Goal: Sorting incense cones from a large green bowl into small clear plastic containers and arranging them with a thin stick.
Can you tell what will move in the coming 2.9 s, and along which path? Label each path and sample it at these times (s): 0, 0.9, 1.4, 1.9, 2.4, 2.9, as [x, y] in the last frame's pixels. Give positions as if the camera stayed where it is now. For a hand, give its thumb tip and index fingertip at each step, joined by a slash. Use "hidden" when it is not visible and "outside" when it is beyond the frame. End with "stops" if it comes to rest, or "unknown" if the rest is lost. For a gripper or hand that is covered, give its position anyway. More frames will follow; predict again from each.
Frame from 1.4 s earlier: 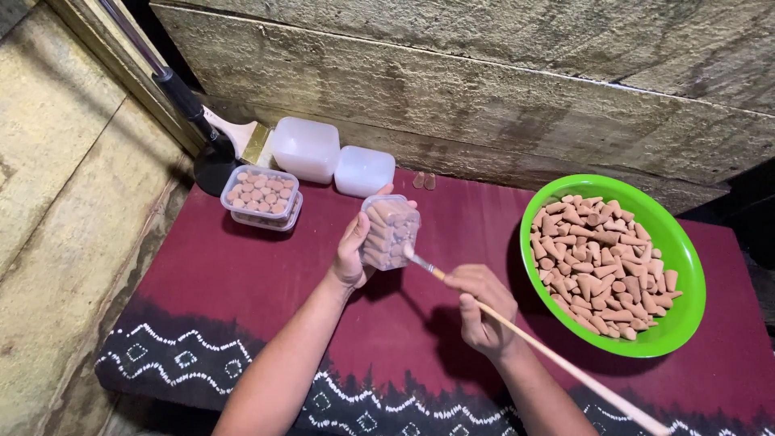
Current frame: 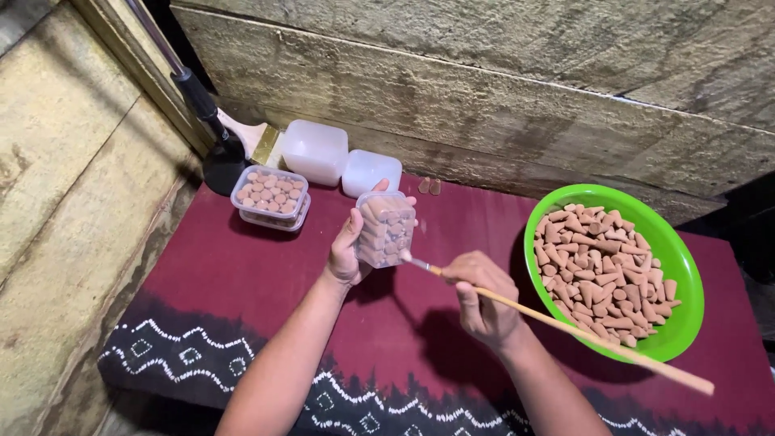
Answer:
long thin wooden paintbrush: [557, 323] [562, 328] [548, 323] [542, 344] [550, 351] [547, 339]
left hand: [351, 208]/[380, 181] [351, 203]/[390, 185] [356, 205]/[393, 185] [363, 206]/[395, 184] [367, 207]/[398, 185] [374, 211]/[406, 194]
right hand: [460, 285]/[440, 273] [474, 277]/[450, 262] [459, 272]/[440, 260] [441, 292]/[424, 283] [453, 293]/[434, 279] [465, 276]/[452, 261]

